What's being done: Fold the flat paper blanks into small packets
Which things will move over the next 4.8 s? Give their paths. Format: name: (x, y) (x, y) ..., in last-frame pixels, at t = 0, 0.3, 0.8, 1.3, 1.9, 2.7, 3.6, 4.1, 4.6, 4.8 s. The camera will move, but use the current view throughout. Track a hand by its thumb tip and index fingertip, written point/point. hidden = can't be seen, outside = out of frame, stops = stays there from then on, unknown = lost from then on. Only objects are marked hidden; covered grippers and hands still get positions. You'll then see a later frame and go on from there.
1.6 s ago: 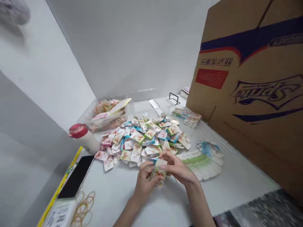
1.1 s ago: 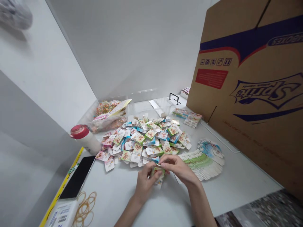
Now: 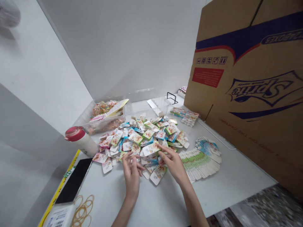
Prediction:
green and white paper packet: hidden hidden (175, 164) (175, 162) (177, 157) (154, 172) (161, 174) (158, 174) (154, 171) (156, 154)
left hand: (134, 158)/(132, 153) (146, 162)/(147, 156) (151, 164)/(153, 159) (151, 164)/(154, 159) (155, 166)/(157, 163) (160, 176)/(163, 166) (162, 177)/(161, 172) (160, 174)/(153, 162) (151, 165)/(147, 159) (140, 159)/(136, 153)
right hand: (159, 151)/(157, 145) (166, 156)/(164, 151) (174, 172)/(172, 161) (179, 168)/(173, 162) (180, 159)/(178, 160) (158, 161)/(158, 165) (162, 167)/(161, 162) (158, 166)/(161, 165) (158, 162)/(152, 157) (163, 150)/(159, 143)

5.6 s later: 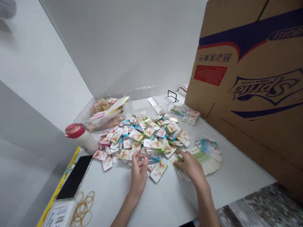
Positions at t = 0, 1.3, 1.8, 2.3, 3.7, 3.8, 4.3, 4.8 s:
green and white paper packet: (178, 161) (163, 176) (157, 170) (153, 170) (158, 174) (158, 175) (155, 173) (154, 134)
left hand: (146, 157)/(141, 151) (161, 168)/(164, 162) (150, 173)/(155, 162) (151, 172)/(158, 165) (160, 173)/(158, 168) (159, 171)/(154, 166) (154, 166)/(149, 163) (134, 155)/(134, 153)
right hand: (176, 161)/(176, 155) (158, 162)/(156, 163) (154, 162)/(151, 154) (154, 162)/(152, 159) (160, 164)/(161, 166) (157, 165)/(158, 164) (158, 164)/(155, 167) (160, 149)/(157, 137)

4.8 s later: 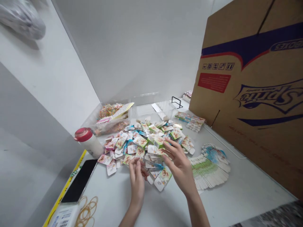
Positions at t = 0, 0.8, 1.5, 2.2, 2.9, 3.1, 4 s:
green and white paper packet: (159, 141) (160, 150) stops
green and white paper packet: hidden (180, 170) (182, 171) (153, 168) (159, 181) (162, 179) (166, 180)
left hand: (139, 161)/(139, 159) (145, 162)/(144, 161) (147, 162)/(150, 166) (150, 167)/(159, 164) (160, 178)/(168, 188) (163, 176)/(167, 182) (166, 183)/(164, 173)
right hand: (165, 156)/(162, 143) (180, 182)/(179, 164) (186, 171)/(188, 175) (158, 191)/(159, 188) (162, 168)/(163, 174) (166, 164)/(168, 172) (167, 172)/(165, 166)

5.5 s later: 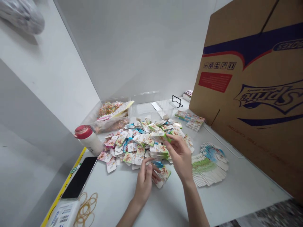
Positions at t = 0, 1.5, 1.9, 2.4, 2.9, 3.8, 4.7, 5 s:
green and white paper packet: hidden (182, 167) (181, 160) (155, 166) (155, 175) (163, 177) (160, 180) (161, 182)
left hand: (150, 163)/(153, 160) (155, 164)/(160, 170) (160, 168)/(161, 170) (163, 175)/(165, 173) (160, 174)/(164, 181) (166, 178)/(160, 167) (162, 174)/(156, 166) (162, 174)/(157, 169)
right hand: (167, 142)/(166, 135) (186, 167)/(184, 165) (184, 160)/(184, 162) (153, 174)/(152, 178) (160, 171)/(157, 169) (164, 169)/(162, 159) (165, 169)/(163, 173) (166, 174)/(159, 173)

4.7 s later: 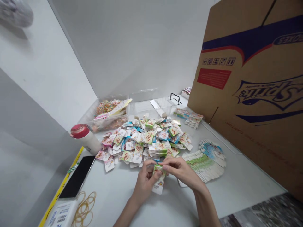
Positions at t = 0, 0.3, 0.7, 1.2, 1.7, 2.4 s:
green and white paper packet: (159, 178) (159, 180) (162, 144) (166, 140) hidden hidden
left hand: (160, 172)/(155, 165) (160, 172)/(155, 167) (148, 162)/(150, 158) (151, 162)/(154, 160) (155, 164)/(157, 163) (165, 173)/(170, 161)
right hand: (163, 167)/(161, 171) (164, 173)/(157, 171) (170, 150)/(169, 142) (176, 150)/(172, 144) (176, 168)/(176, 158) (172, 154)/(186, 138)

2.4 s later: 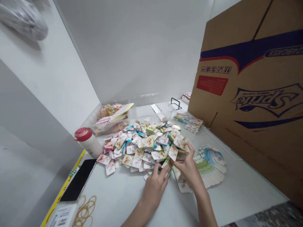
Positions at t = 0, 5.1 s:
right hand: (172, 158)/(185, 143) (145, 111)/(145, 106)

